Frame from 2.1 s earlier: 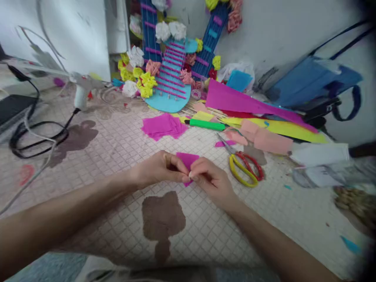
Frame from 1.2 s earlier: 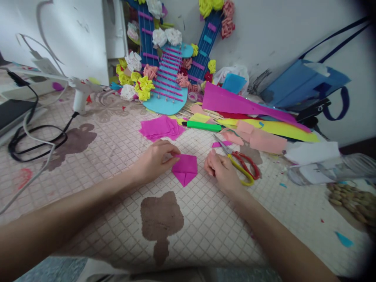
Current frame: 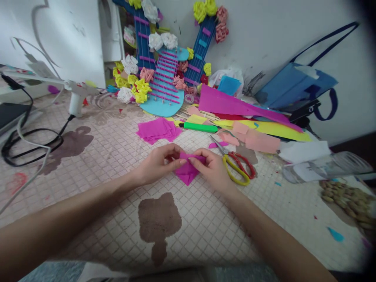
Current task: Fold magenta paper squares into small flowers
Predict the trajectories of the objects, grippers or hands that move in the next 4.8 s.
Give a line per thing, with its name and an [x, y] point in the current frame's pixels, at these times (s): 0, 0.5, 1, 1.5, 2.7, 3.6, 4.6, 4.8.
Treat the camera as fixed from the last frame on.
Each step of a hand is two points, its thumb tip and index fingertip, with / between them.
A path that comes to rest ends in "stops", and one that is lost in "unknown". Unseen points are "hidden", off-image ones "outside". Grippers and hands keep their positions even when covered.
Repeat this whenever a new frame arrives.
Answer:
folded magenta paper square: [187, 168] [182, 165] [179, 153] [180, 151] [181, 163] stops
left hand: [185, 162]/[185, 159] [178, 162]/[181, 151] [187, 186]/[198, 190] [182, 170]/[188, 170] [178, 171]/[178, 171] [173, 170]/[174, 173] [169, 169]/[167, 171] [171, 168]/[172, 170]
right hand: [189, 158]/[190, 161] [192, 159]/[194, 140] [188, 161]/[183, 153] [192, 162]/[185, 153] [189, 184]/[187, 169] [190, 175]/[189, 177] [190, 172]/[187, 175] [187, 172]/[186, 174]

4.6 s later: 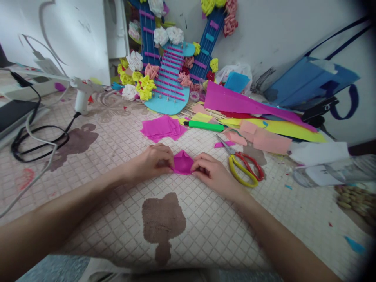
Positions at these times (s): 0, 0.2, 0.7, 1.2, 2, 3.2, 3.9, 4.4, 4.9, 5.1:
left hand: [173, 169]/[171, 170] [176, 168]/[177, 169] [177, 167]/[177, 168] [179, 168]/[177, 169] [178, 169]/[178, 170] stops

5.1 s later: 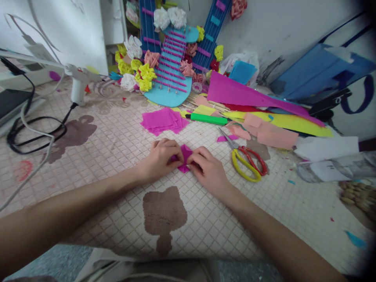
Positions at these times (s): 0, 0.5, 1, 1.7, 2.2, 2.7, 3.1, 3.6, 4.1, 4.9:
folded magenta paper square: [184, 158] [185, 158] [185, 158] [188, 158] [187, 160] [184, 159] [184, 160] [190, 152] [184, 153] [186, 158]
left hand: [179, 161]/[181, 163] [180, 167]/[180, 163] [181, 172]/[180, 163] [183, 164]/[186, 167] [180, 167]/[187, 163] [175, 148]/[175, 147] [178, 152]/[177, 151] [184, 160]/[183, 143] [178, 149]/[178, 138] [178, 163]/[180, 165]
right hand: [191, 165]/[189, 166] [188, 170]/[189, 165] [186, 169]/[188, 165] [185, 169]/[188, 164] [199, 163]/[194, 160] [204, 152]/[199, 152] [195, 155]/[195, 150] [199, 153]/[205, 151] [198, 162]/[192, 159] [196, 169]/[193, 168]

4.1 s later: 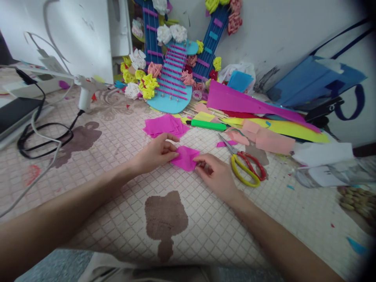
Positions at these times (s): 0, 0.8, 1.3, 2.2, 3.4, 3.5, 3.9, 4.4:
left hand: [179, 155]/[179, 144] [180, 168]/[181, 169] [178, 167]/[178, 169] [176, 166]/[177, 169] [180, 166]/[181, 168] [183, 167]/[180, 168] [183, 167]/[181, 167] [176, 164]/[178, 162]
right hand: [198, 167]/[193, 164] [196, 174]/[194, 173] [198, 172]/[196, 174] [197, 170]/[197, 172] stops

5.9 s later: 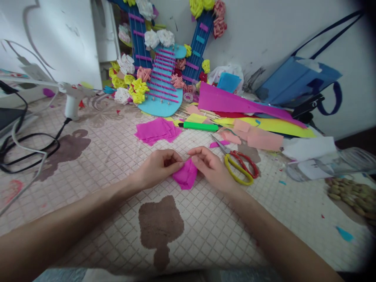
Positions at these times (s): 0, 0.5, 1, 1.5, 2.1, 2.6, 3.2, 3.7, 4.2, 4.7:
folded magenta paper square: [186, 173] [188, 171] [180, 164] [180, 163] [181, 164] stops
left hand: [185, 164]/[182, 166] [182, 160]/[180, 153] [174, 158]/[173, 153] [168, 162]/[168, 153] [166, 164]/[171, 162] [175, 171]/[177, 170] [173, 168]/[173, 171] stops
right hand: [192, 158]/[189, 156] [190, 166]/[188, 164] [186, 181]/[188, 175] [205, 161]/[205, 154] [189, 172]/[187, 168] [192, 172]/[189, 173] [191, 171]/[190, 174] stops

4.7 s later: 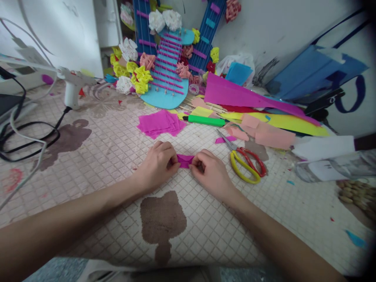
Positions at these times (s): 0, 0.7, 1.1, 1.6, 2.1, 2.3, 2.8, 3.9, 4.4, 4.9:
left hand: [174, 161]/[174, 166] [179, 161]/[181, 163] [177, 161]/[182, 161] [181, 164]/[184, 158] [178, 157]/[179, 160] [177, 158]/[181, 151] [178, 154]/[176, 159] [176, 152]/[177, 153] [177, 153]/[177, 151] [186, 156]/[184, 158]
right hand: [195, 166]/[196, 169] [192, 165]/[191, 166] [194, 167]/[188, 164] [194, 166]/[188, 167] [195, 160]/[194, 164] [195, 161]/[194, 164] [193, 157]/[195, 162] [193, 155]/[196, 159] [194, 155]/[194, 157] [188, 161]/[192, 152]

